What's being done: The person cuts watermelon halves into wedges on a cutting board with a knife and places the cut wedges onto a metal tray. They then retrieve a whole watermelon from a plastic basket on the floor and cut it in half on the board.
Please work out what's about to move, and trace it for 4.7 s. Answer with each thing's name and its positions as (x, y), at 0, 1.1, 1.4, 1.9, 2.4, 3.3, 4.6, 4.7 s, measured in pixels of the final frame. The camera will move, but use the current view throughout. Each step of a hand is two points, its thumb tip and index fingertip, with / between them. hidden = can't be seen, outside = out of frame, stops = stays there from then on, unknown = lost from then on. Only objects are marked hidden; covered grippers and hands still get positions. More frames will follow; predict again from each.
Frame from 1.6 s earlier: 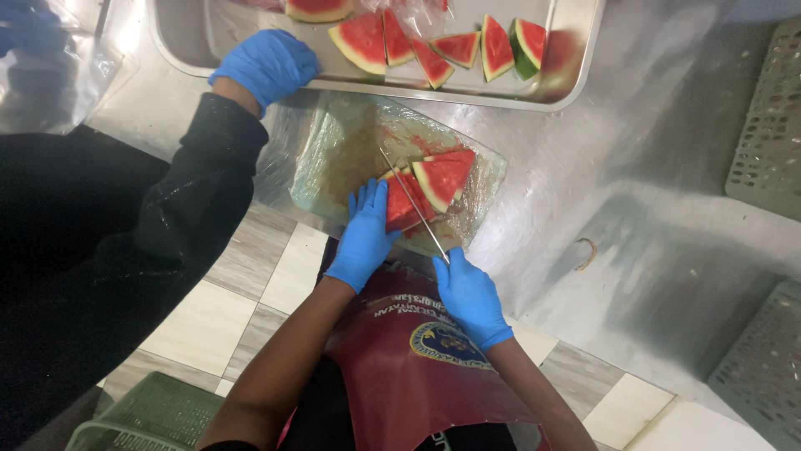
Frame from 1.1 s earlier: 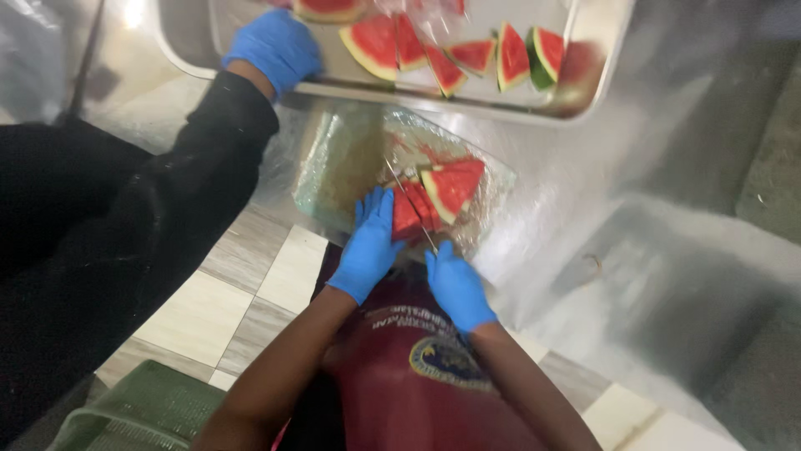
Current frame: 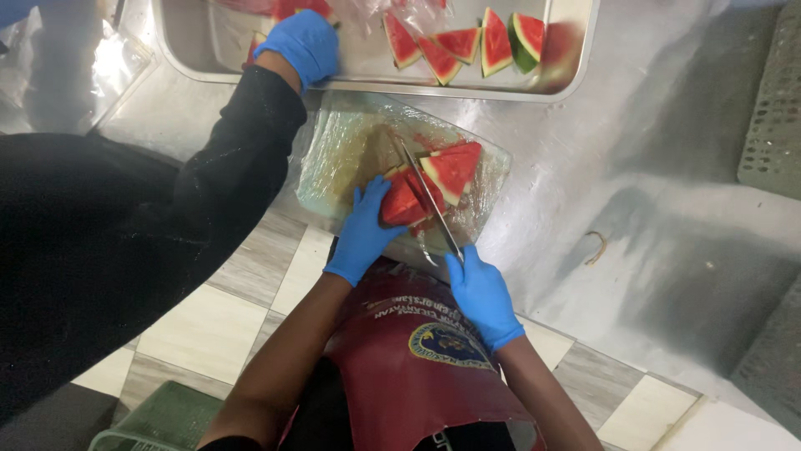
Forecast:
steel kitchen knife: (434, 209) (421, 210) (419, 207) (412, 206) (436, 219) (422, 220) (413, 211) (412, 209)
right hand: (450, 259)/(461, 254) (434, 253)/(449, 256) (431, 244)/(446, 242) (421, 231)/(435, 234) (444, 261)/(455, 256) (435, 261)/(449, 262) (419, 232)/(436, 230) (417, 232)/(433, 231)

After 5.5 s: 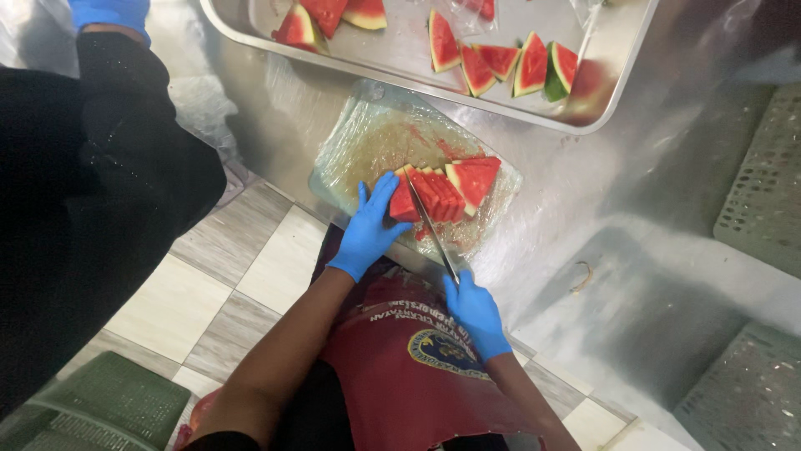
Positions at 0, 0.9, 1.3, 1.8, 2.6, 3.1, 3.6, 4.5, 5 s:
steel kitchen knife: (434, 238) (443, 249) (440, 236) (428, 220) (427, 220) (421, 220) (418, 218) (412, 208) (408, 197)
left hand: (409, 226)/(397, 178) (408, 222)/(395, 175) (405, 221)/(396, 183) (410, 215)/(408, 191) (409, 219)/(407, 193) (411, 224)/(401, 184) stops
right hand: (448, 279)/(461, 277) (467, 312)/(480, 308) (456, 287)/(462, 280) (439, 270)/(446, 263) (438, 267)/(445, 264) (433, 264)/(440, 264) (429, 257)/(440, 260) (417, 236)/(431, 236) (417, 235)/(432, 232)

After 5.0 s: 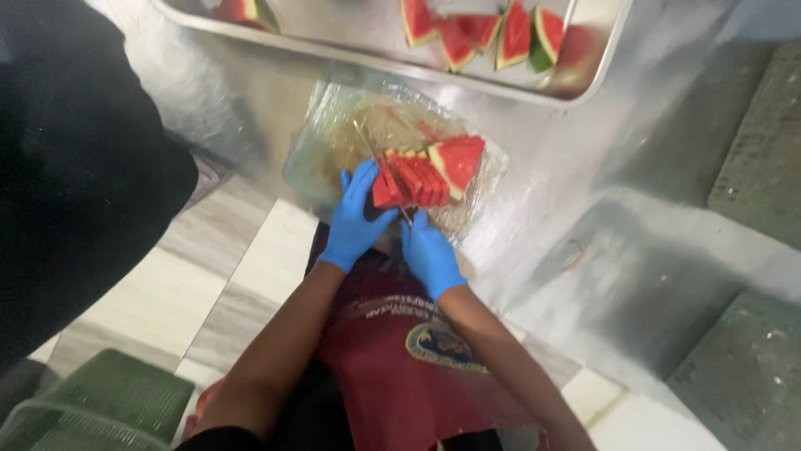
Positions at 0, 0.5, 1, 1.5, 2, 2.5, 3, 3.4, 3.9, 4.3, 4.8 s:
steel kitchen knife: (389, 182) (392, 186) (390, 181) (424, 235) (446, 238) (425, 228) (424, 219) (412, 209) (423, 217) (460, 250) (523, 189)
left hand: (398, 208)/(376, 163) (407, 215)/(384, 163) (407, 214)/(384, 163) (403, 213)/(382, 167) (401, 211)/(386, 166) (402, 212)/(384, 165) (403, 213)/(384, 167) (403, 205)/(377, 165) (406, 205)/(379, 160) (396, 201)/(377, 150) (386, 185)/(392, 153)
right hand: (400, 221)/(416, 217) (404, 222)/(418, 221) (401, 217)/(415, 216) (443, 276)/(453, 267) (457, 286)/(462, 279) (442, 275)/(449, 271) (441, 268)/(451, 266) (422, 243)/(438, 245) (428, 238)/(439, 229) (477, 285)/(484, 277) (513, 221)/(536, 217)

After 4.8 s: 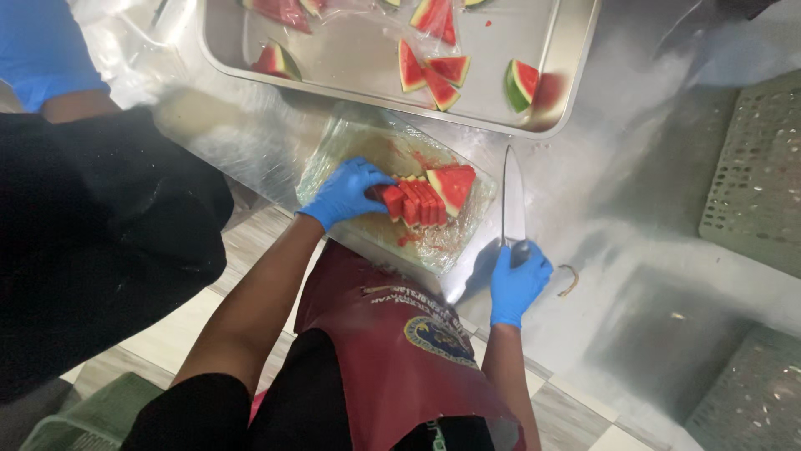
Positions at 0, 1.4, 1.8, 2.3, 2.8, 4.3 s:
watermelon quarter in slices: (417, 202) (399, 196) (402, 194) (515, 130) (489, 34) (498, 33)
stack of watermelon wedges: (452, 185) (452, 185) (452, 185) (452, 185) (452, 185) (527, 77)
small watermelon end wedges: (386, 197) (324, 51) (327, 50) (330, 49) (330, 49) hidden
left hand: (388, 209)/(394, 182) (396, 82)/(377, 30) (369, 195)/(367, 166) (378, 203)/(383, 184) stops
right hand: (505, 245)/(527, 241) (391, 217)/(422, 169) (391, 209)/(443, 168) (511, 126)/(560, 111) outside/(514, 4) (500, 91)/(534, 52)

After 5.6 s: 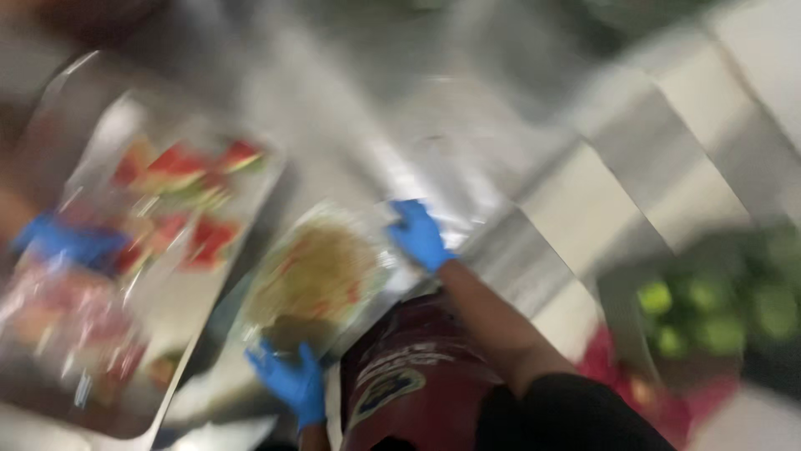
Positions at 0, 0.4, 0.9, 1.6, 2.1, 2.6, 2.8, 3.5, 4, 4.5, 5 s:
whole dark green watermelon: hidden (718, 301) (718, 301) (718, 301) (718, 301) (703, 299) (703, 301) (687, 338) (606, 265) (493, 228) (439, 205)
left hand: (306, 344)/(264, 339) (403, 284)/(404, 280) (507, 290)/(502, 291) (789, 224)/(776, 221) (738, 295)/(718, 284) (742, 299)/(737, 282) (731, 296)/(728, 280) (690, 285)/(676, 292) (579, 246)/(583, 230) (459, 248)/(444, 229) (401, 236)/(385, 224)
right hand: (387, 224)/(389, 196) (504, 291)/(502, 283) (590, 401)/(579, 404) (700, 392)/(690, 386) (723, 325)/(707, 322) (701, 318)/(696, 302) (706, 320)/(701, 306) (724, 342)/(702, 327) (649, 226)/(612, 230) (498, 167)/(474, 196) (422, 147)/(409, 174)

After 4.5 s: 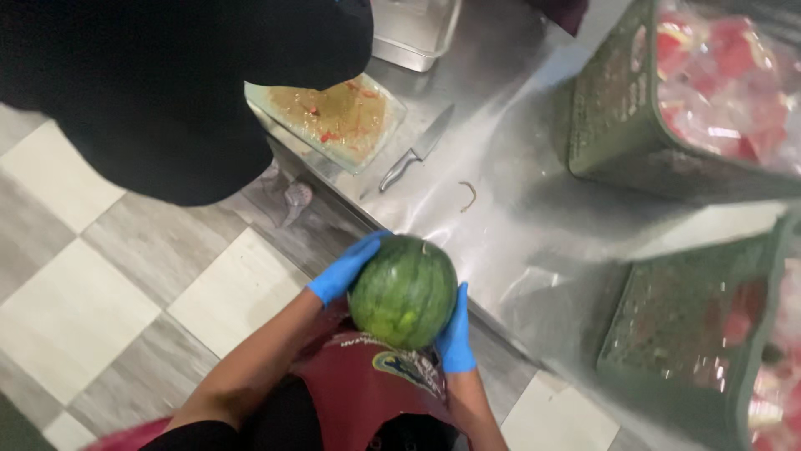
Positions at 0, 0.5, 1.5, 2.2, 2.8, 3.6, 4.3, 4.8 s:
steel kitchen knife: (419, 148) (419, 148) (419, 148) (419, 148) (419, 148) (412, 178) (395, 230) (390, 215)
whole dark green watermelon: (402, 291) (416, 233) (372, 157) (372, 153) (368, 150) (364, 129) (355, 136) (350, 134)
plastic-wrapped cutting board: (332, 115) (332, 115) (323, 109) (329, 107) (330, 129) (336, 99) stops
left hand: (379, 243)/(394, 235) (382, 188)/(390, 180) (323, 129)/(329, 122) (336, 78)/(335, 64) (290, 76)/(271, 76) (362, 146)/(374, 91) (366, 150)/(363, 90) (363, 147)/(360, 86)
right hand: (464, 282)/(430, 271) (467, 205)/(439, 204) (412, 134)/(418, 131) (412, 137)/(419, 132) (409, 142)/(420, 141) (390, 189)/(417, 175) (410, 251)/(408, 271) (402, 232)/(396, 250)

